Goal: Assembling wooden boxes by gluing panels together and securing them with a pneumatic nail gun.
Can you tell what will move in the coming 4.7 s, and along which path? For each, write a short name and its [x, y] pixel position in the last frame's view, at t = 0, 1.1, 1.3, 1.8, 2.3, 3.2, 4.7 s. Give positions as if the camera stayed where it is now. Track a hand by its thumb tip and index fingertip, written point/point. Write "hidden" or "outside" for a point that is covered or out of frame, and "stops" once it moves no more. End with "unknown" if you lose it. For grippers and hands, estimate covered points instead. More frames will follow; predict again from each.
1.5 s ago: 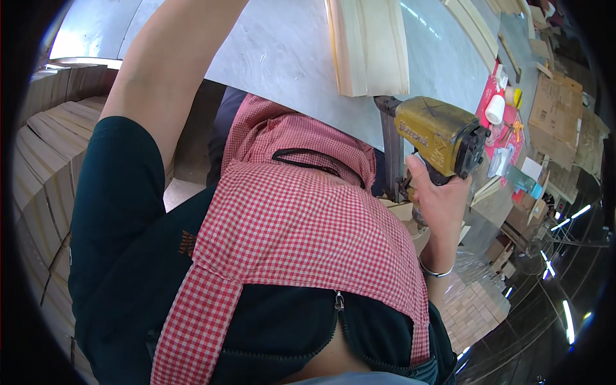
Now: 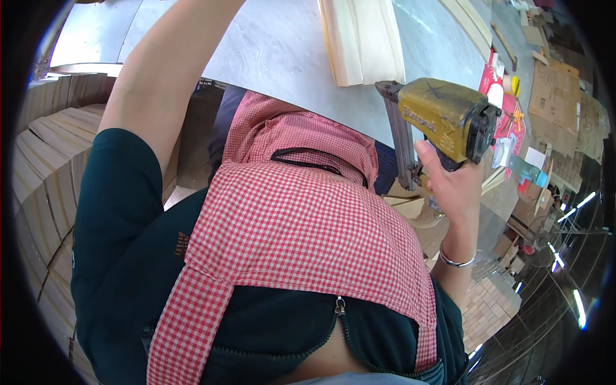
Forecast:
yellow pneumatic nail gun: [439, 123] [421, 130] [425, 132] [432, 118] [432, 106] [468, 146] [443, 83]
wooden box with bottom panel: [364, 38] [365, 37] [364, 36] [367, 37] [366, 38] [361, 25] [359, 26]
left hand: outside outside outside outside outside [377, 50]/[386, 9] [317, 39]/outside
right hand: [419, 145]/[430, 133] [397, 148]/[413, 136] [404, 153]/[418, 139] [411, 144]/[428, 128] [418, 133]/[437, 112] [454, 159]/[459, 152] [430, 104]/[442, 95]

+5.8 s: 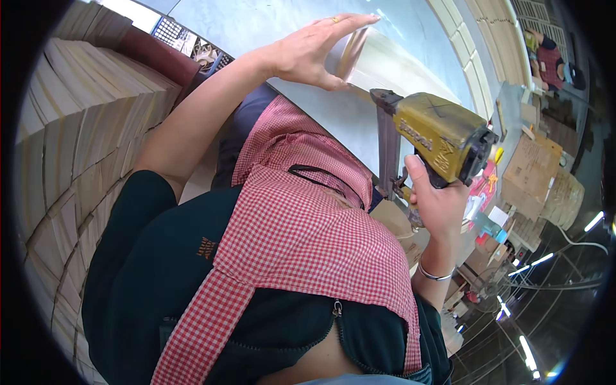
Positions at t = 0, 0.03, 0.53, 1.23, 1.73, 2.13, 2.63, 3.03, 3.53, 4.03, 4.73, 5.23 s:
yellow pneumatic nail gun: [433, 140] [433, 137] [425, 132] [436, 90] [438, 81] [486, 180] [451, 211] hidden hidden hidden hidden hidden
wooden box with bottom panel: [397, 72] [395, 70] [395, 71] [379, 62] [380, 67] [406, 74] [330, 32] [332, 29] hidden hidden hidden hidden
left hand: [346, 83]/[373, 26] [346, 83]/[373, 28] [347, 85]/[387, 28] [343, 84]/[380, 19] [343, 84]/[376, 19] [353, 78]/[347, 10] [241, 55]/[254, 85] [276, 91]/[290, 80] unknown
right hand: [414, 161]/[426, 150] [410, 159]/[422, 148] [401, 151]/[415, 138] [416, 111]/[424, 105] [423, 105]/[432, 99] [474, 188]/[476, 187] [441, 219]/[452, 219] [455, 180]/[464, 179] [409, 114]/[417, 108] [415, 104]/[418, 102] [423, 116]/[431, 111] [453, 91]/[466, 84]

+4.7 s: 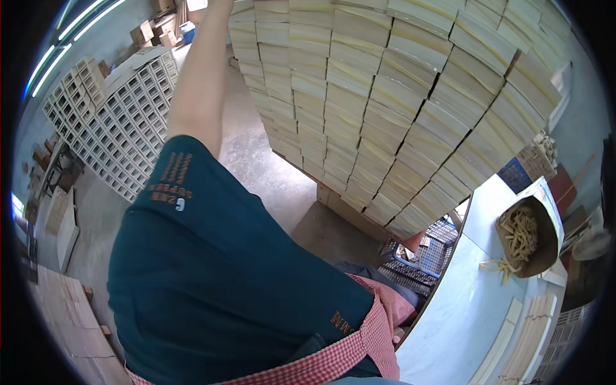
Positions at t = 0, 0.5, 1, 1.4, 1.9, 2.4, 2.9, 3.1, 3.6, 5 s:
grooved wooden strip that folds into a box frame: [501, 342] [501, 342] outside [519, 376] [493, 375] [478, 373] [457, 351] [458, 348] [459, 347] [480, 327]
left hand: outside [391, 223]/[379, 229] [454, 315]/[447, 313] [479, 322]/[489, 323] [500, 306]/[503, 313] [469, 312]/[468, 315] [459, 322]/[464, 324] [458, 323]/[464, 324] [455, 327]/[467, 323] [429, 324]/[459, 324]
right hand: outside outside outside outside outside outside [425, 358]/[429, 363] [423, 357]/[425, 365] [426, 357]/[428, 364] [514, 288]/[513, 288]

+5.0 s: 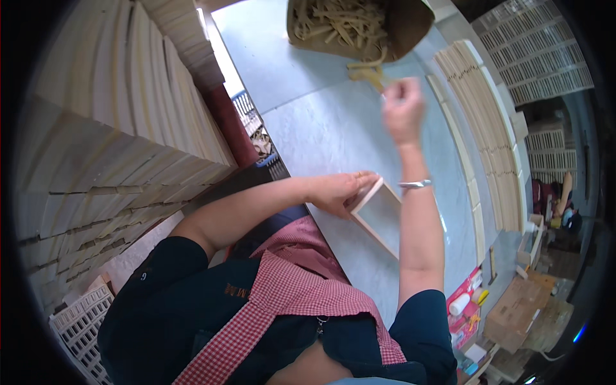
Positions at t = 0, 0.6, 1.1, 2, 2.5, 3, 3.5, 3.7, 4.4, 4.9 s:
grooved wooden strip that folds into a box frame: [393, 219] [394, 214] [396, 217] [395, 220] [387, 219] [387, 217] [386, 217] [384, 219] [388, 216] [382, 231]
tan rubber band: [373, 79] [390, 171] [399, 176] [380, 212] [374, 238] [381, 241] [386, 247] [386, 246] [377, 225] [377, 225]
left hand: [346, 214]/[374, 177] [343, 209]/[377, 163] [342, 208]/[382, 162] [346, 204]/[376, 170] [337, 202]/[369, 166] [341, 198]/[361, 173] [346, 193]/[347, 196] [339, 195]/[341, 197] [345, 184]/[357, 173] [351, 190]/[354, 191]
right hand: [397, 90]/[395, 90] [385, 175]/[383, 173] [379, 191]/[370, 181] [336, 229]/[342, 231] [430, 278]/[441, 264] [418, 268]/[432, 248] [418, 267]/[432, 247] [417, 267]/[431, 247] [426, 263]/[429, 256] [426, 283]/[430, 280]

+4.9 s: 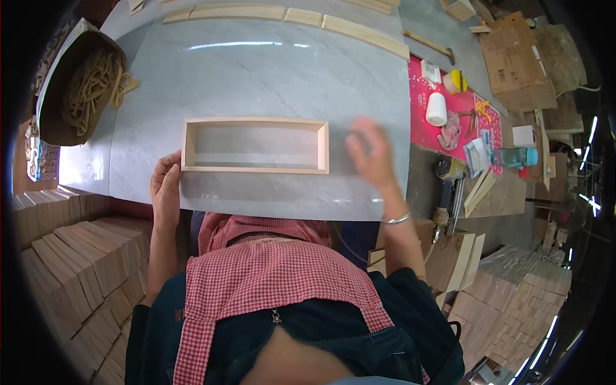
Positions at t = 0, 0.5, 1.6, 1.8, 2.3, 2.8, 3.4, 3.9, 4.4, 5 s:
grooved wooden strip that folds into a box frame: [255, 145] [259, 126] stops
white glue bottle with red nozzle: [436, 109] [447, 106] [242, 142] [238, 130] [244, 108] [317, 114] [382, 129] [384, 174] [249, 158] [323, 166]
left hand: [177, 160]/[183, 156] [220, 183]/[210, 187] [270, 185]/[271, 166] [270, 185]/[270, 165] [269, 185]/[269, 167] [265, 186]/[265, 169] [262, 188]/[262, 169] [262, 187]/[261, 169] [271, 187]/[268, 172] [268, 187]/[265, 168]
right hand: [360, 135]/[364, 127] [440, 101]/[451, 109] [247, 146]/[263, 113] [241, 138]/[259, 103] [244, 116]/[265, 84] [314, 118]/[344, 97] [378, 132]/[405, 121] [383, 177]/[409, 162] [247, 168]/[269, 137] [317, 173]/[347, 151]

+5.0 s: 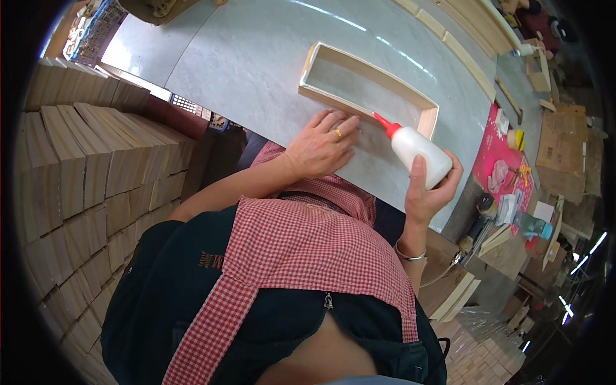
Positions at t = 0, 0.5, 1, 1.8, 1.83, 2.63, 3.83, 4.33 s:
white glue bottle with red nozzle: [420, 154] [454, 188] [496, 162] [496, 150] stops
thin rectangular wooden panel: hidden hidden hidden [388, 308] [388, 308] [391, 302] [350, 105] [368, 89]
left hand: [350, 151]/[355, 133] [346, 151]/[353, 131] [336, 151]/[347, 134] [322, 134]/[333, 119] [322, 133]/[334, 119] [325, 134]/[338, 121] [287, 91]/[299, 85] [300, 91]/[298, 80]
right hand: [416, 158]/[442, 152] [455, 189]/[472, 189] [493, 164]/[499, 174] [400, 274]/[396, 281] [390, 269]/[387, 277] [380, 295]/[373, 306] [400, 153]/[406, 114] [413, 130]/[416, 94]

